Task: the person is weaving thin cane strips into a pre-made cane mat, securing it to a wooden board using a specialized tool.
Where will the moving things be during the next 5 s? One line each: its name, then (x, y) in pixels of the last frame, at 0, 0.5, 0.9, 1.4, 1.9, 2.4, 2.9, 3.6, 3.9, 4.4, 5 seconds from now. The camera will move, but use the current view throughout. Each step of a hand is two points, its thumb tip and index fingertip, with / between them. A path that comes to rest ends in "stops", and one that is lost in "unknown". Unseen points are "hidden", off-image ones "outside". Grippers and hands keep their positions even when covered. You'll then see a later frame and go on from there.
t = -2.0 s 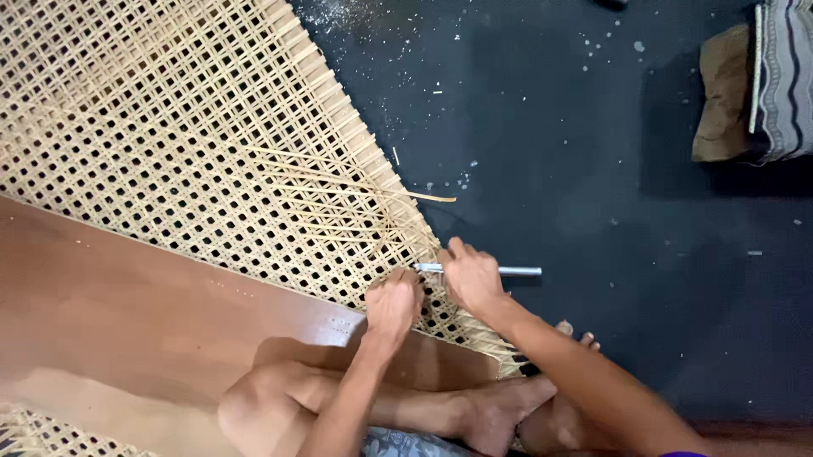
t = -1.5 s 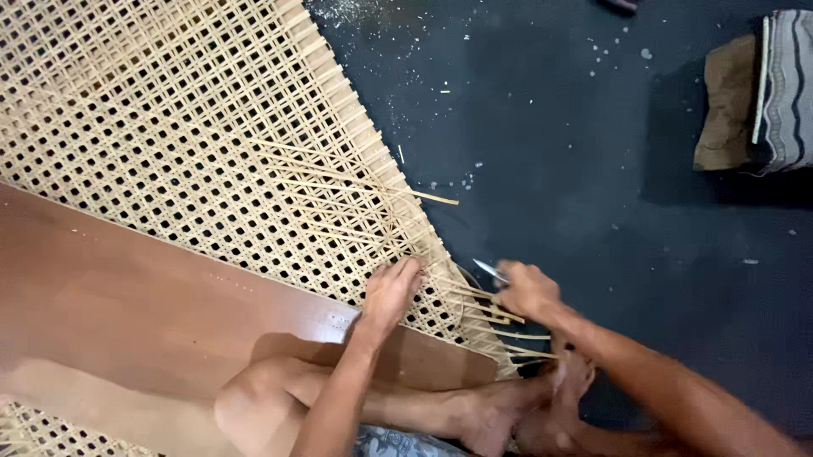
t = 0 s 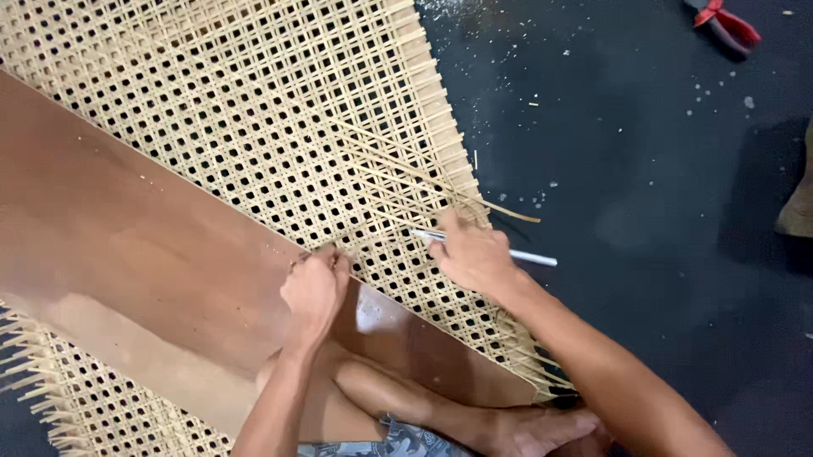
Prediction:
silver metal weaving tool: (485, 248) (450, 229) (441, 221) (452, 228) (424, 240) (464, 233) (451, 243) (457, 256) (460, 262) (569, 351) (502, 245)
thin cane strip: (358, 242) (333, 237) (336, 233) (353, 224) (401, 254) (377, 235) (393, 232) (355, 227) (374, 226) (504, 326) (398, 256)
left hand: (346, 261)/(344, 267) (343, 247)/(342, 253) (350, 246)/(348, 253) (363, 235)/(363, 236) (389, 253)/(396, 246) (370, 252)/(371, 236) (391, 239)/(391, 217) (356, 229)/(357, 192) (374, 230)/(381, 223) (472, 305)/(481, 316) (384, 278)/(379, 286)
right hand: (431, 252)/(440, 239) (406, 231)/(403, 226) (401, 231)/(394, 221) (406, 234)/(412, 222) (414, 257)/(412, 262) (416, 249)/(414, 229) (422, 247)/(424, 231) (426, 254)/(430, 251) (433, 265)/(434, 262) (547, 381)/(549, 380) (452, 244)/(453, 250)

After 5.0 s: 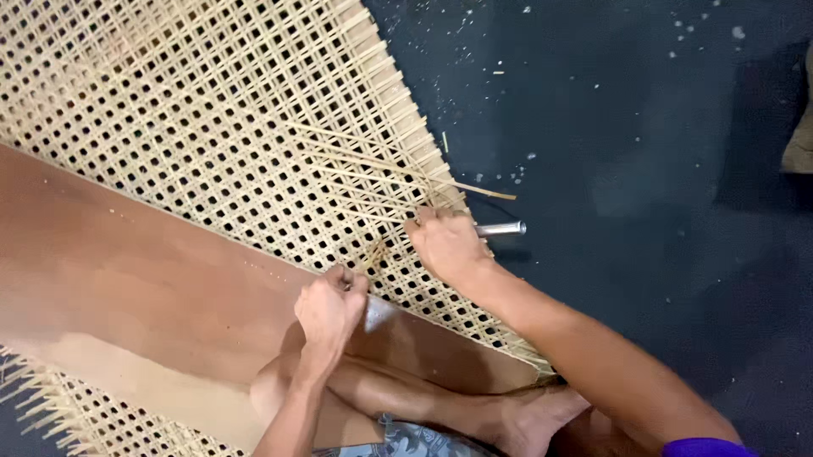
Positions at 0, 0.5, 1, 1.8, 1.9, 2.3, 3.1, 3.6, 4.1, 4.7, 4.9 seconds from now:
silver metal weaving tool: (475, 231) (465, 217) (461, 259) (481, 238) (475, 238) (475, 244) (485, 265) (554, 328) (503, 250) (511, 243) (497, 247)
thin cane strip: (372, 256) (370, 254) (408, 262) (393, 247) (396, 252) (410, 241) (382, 236) (505, 318) (412, 269) (421, 260) (412, 261)
left hand: (361, 281)/(358, 289) (364, 270)/(367, 277) (406, 265)/(402, 261) (392, 265)/(393, 251) (398, 265)/(397, 252) (410, 252)/(407, 233) (386, 244)/(393, 221) (491, 334)/(497, 335) (413, 284)/(408, 290) (415, 273)/(416, 278) (413, 274)/(411, 278)
right hand: (423, 238)/(425, 243) (418, 237)/(410, 229) (428, 261)/(434, 263) (433, 248)/(431, 249) (427, 248)/(425, 244) (433, 251)/(441, 230) (458, 272)/(455, 266) (535, 352)/(530, 356) (454, 257)/(454, 256) (465, 251)/(458, 245) (453, 254)/(451, 253)

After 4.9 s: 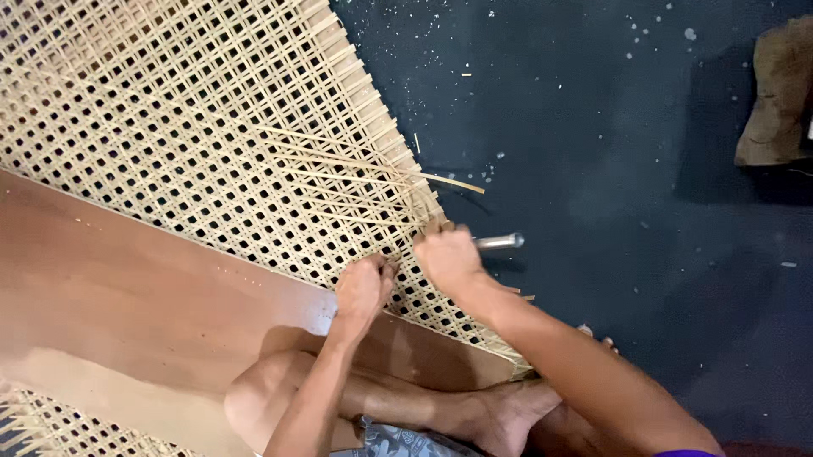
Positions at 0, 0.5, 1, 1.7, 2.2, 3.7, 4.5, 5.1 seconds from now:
silver metal weaving tool: (475, 244) (464, 250) (470, 262) (530, 268) (518, 255) (495, 263) (552, 282) (458, 263)
thin cane strip: (393, 260) (410, 255) (409, 254) (432, 291) (417, 277) (426, 255) (464, 264) (383, 273)
left hand: (393, 273)/(392, 277) (405, 268)/(403, 266) (411, 255)/(410, 254) (427, 299)/(429, 301) (413, 286)/(411, 288) (428, 262)/(425, 260) (351, 236)/(350, 238) (369, 285)/(372, 278)
right hand: (432, 252)/(430, 251) (439, 258)/(431, 240) (447, 275)/(444, 258) (486, 291)/(474, 263) (471, 254)/(469, 256) (466, 270)/(462, 254) (492, 293)/(492, 265) (419, 276)/(421, 271)

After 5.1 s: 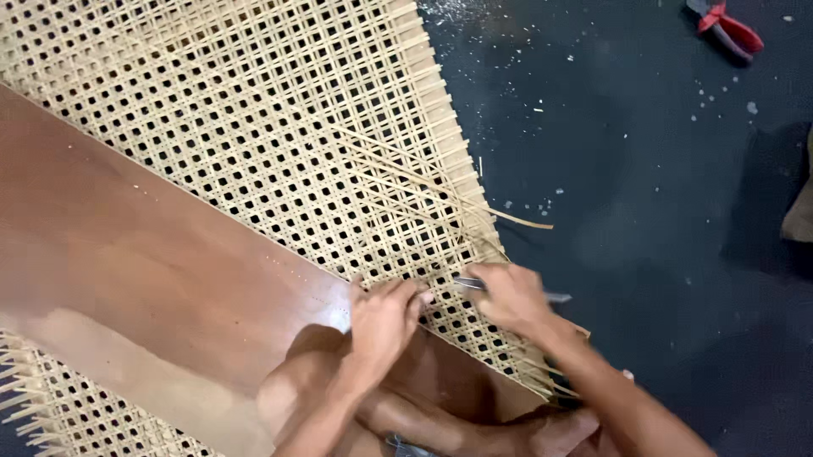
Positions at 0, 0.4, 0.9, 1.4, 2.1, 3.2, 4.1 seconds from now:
silver metal weaving tool: (511, 289) (455, 230) (440, 209) (461, 216) (422, 220) (443, 232) (457, 245)
thin cane strip: (434, 287) (355, 232) (356, 219) (354, 212) (399, 240) (386, 230) (353, 228)
left hand: (420, 296)/(424, 290) (349, 241)/(346, 248) (359, 231)/(355, 241) (364, 235)/(367, 231) (385, 246)/(390, 247) (382, 242)/(385, 237) (362, 229)/(367, 216)
right hand: (470, 296)/(470, 291) (416, 242)/(413, 230) (404, 221)/(397, 219) (414, 228)/(417, 214) (416, 243)/(415, 241) (412, 235)/(413, 225) (420, 246)/(420, 241)

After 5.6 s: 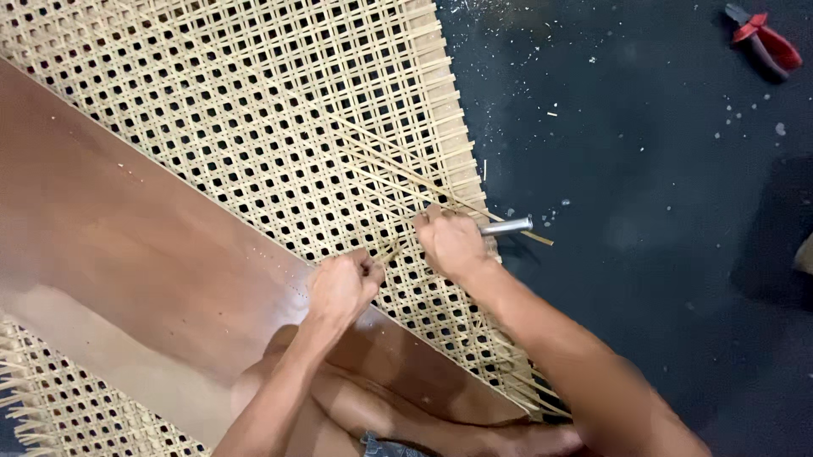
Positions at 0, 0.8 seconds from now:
silver metal weaving tool: (483, 228) (538, 302)
thin cane strip: (391, 251) (445, 262)
left hand: (376, 274)/(373, 285) (407, 244)/(407, 238)
right hand: (434, 241)/(428, 235) (494, 311)/(501, 312)

